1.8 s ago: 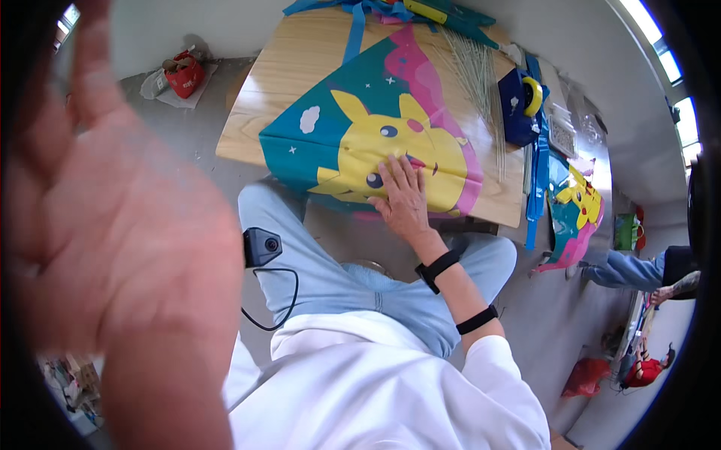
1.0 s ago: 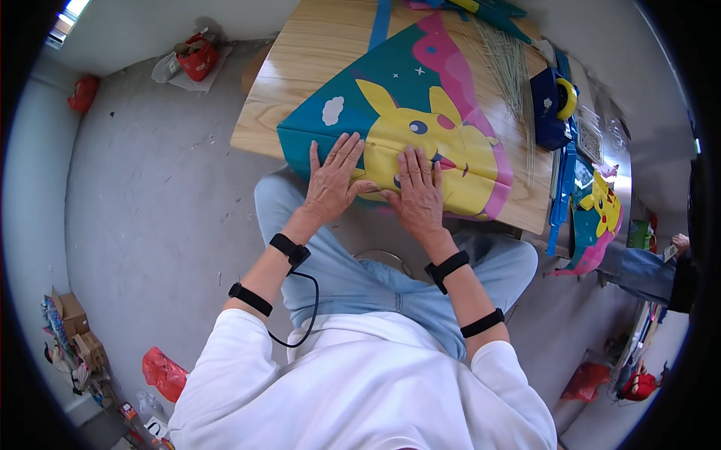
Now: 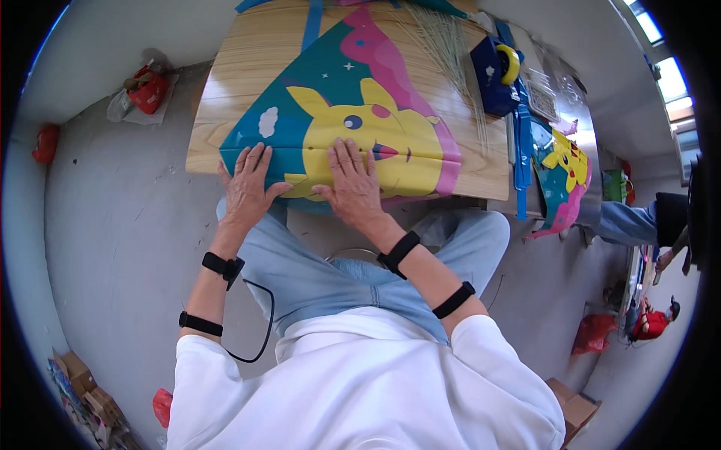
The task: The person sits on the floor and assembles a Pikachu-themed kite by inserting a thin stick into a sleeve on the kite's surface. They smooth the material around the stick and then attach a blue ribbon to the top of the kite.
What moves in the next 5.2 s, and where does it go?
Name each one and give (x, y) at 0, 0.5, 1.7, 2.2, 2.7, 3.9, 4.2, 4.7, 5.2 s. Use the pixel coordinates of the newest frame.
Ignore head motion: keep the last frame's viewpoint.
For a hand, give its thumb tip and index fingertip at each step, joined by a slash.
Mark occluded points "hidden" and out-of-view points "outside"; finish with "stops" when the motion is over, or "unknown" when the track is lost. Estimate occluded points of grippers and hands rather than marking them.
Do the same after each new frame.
thin pale stick: hidden hidden hidden hidden hidden (387, 124) (316, 134) (319, 146) (321, 146)
left hand: (289, 186)/(268, 148) (286, 188)/(265, 148) (235, 164)/(220, 146) (286, 177)/(283, 152) (285, 179)/(277, 153) (368, 175)/(367, 157) (340, 148)/(338, 151) (302, 166)/(300, 167) (304, 146)/(304, 146)
right hand: (315, 188)/(334, 148) (427, 173)/(452, 150) (316, 191)/(322, 149) (314, 192)/(327, 149) (477, 155)/(483, 151) (428, 195)/(422, 192) (414, 203)/(409, 199) (423, 166)/(421, 166) (420, 159)/(419, 157)

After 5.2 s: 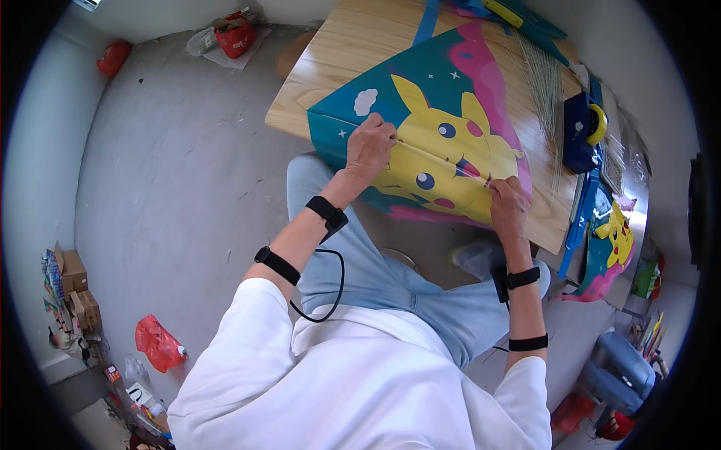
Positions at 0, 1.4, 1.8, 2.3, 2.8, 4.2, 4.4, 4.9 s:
thin pale stick: (406, 143) (420, 152) stops
right hand: (493, 187)/(493, 186) (503, 193)/(502, 191) (498, 186)/(496, 186) (498, 201)/(498, 198) (463, 197)/(478, 176) (437, 199)/(466, 174) stops

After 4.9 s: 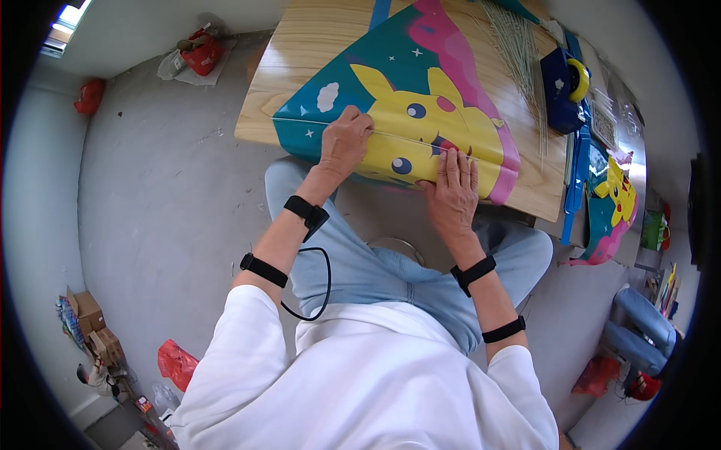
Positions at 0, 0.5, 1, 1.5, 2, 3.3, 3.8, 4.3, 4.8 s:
left hand: (369, 127)/(368, 127) (364, 125)/(365, 126) (365, 125)/(365, 123) (367, 126)/(368, 124) (368, 119)/(368, 118) (368, 123)/(367, 119) (371, 132)/(368, 116) (316, 127)/(313, 110) (321, 131)/(316, 116)
right hand: (422, 185)/(446, 152) (420, 182)/(444, 152) (431, 170)/(450, 144) (434, 96)/(439, 75) (456, 126)/(469, 95) (439, 191)/(459, 158) stops

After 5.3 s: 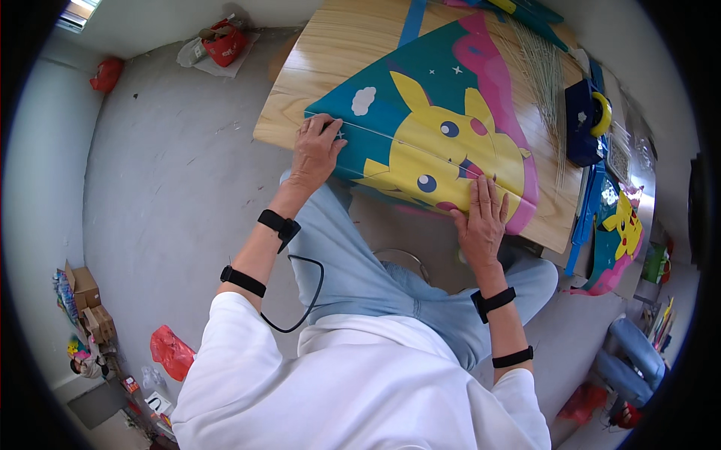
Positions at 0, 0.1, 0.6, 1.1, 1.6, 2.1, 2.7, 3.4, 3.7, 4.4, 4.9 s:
left hand: (342, 141)/(339, 122) (342, 140)/(339, 121) (396, 187)/(397, 136) (395, 185)/(395, 134) (400, 181)/(398, 132) (420, 146)/(421, 145) stops

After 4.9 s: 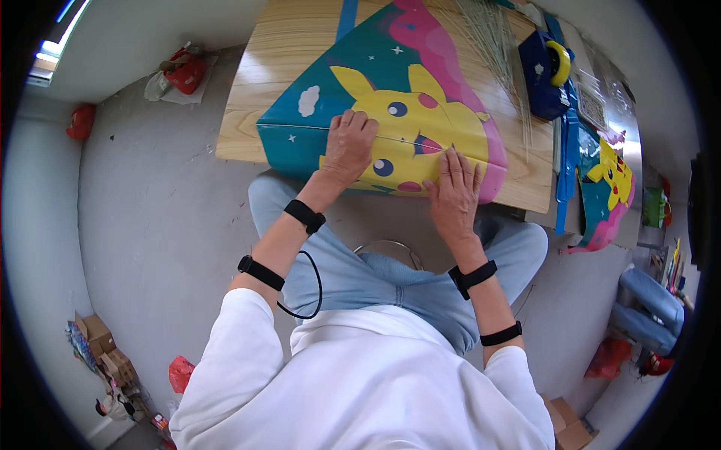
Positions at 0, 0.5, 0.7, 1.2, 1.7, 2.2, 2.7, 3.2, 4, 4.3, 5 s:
thin pale stick: (376, 137) (369, 136) (370, 136) (376, 136) (396, 139) stops
thin pale stick: hidden hidden hidden hidden hidden (511, 67) (505, 92) (510, 115) (470, 125) (469, 127) (485, 145)
left hand: (369, 134)/(372, 130) (294, 143)/(291, 127) (298, 141)/(295, 126) (296, 144)/(295, 129) (357, 161)/(360, 148) (397, 155)/(399, 143) (500, 112)/(501, 107) (521, 153)/(521, 155) (475, 132)/(473, 135) (473, 142)/(472, 145) (489, 154)/(486, 156)
right hand: (428, 182)/(446, 155) (430, 184)/(449, 155) (430, 184)/(449, 156) (450, 178)/(465, 156) (518, 142)/(521, 144) (527, 139)/(524, 139) (523, 215)/(523, 210) (522, 235)/(520, 233) (534, 123)/(571, 123) (528, 98)/(559, 103) (553, 111)/(557, 114)

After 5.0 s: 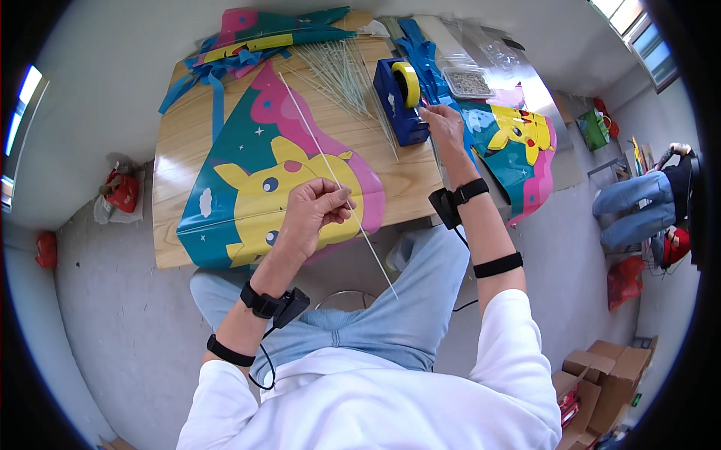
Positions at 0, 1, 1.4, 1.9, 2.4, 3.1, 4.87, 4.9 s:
thin pale stick: (338, 184) (343, 182) (334, 176) (356, 181) (439, 224) (399, 127) (441, 223) (443, 225)
strip of clear tape: hidden hidden (411, 93) (427, 126) (453, 214) (452, 212) (443, 232) (445, 236)
left hand: (345, 191)/(344, 193) (352, 194)/(351, 197) (344, 189)/(342, 193) (365, 194)/(364, 198) (440, 217)/(438, 219) (404, 118)/(400, 117) (440, 217)/(437, 221) (441, 218)/(438, 222)
right hand: (418, 111)/(426, 111) (409, 132)/(427, 112) (406, 101)/(414, 101) (434, 145)/(433, 147) (477, 306)/(478, 304) (477, 309)/(480, 304) (468, 324)/(469, 319) (468, 324)/(469, 319)

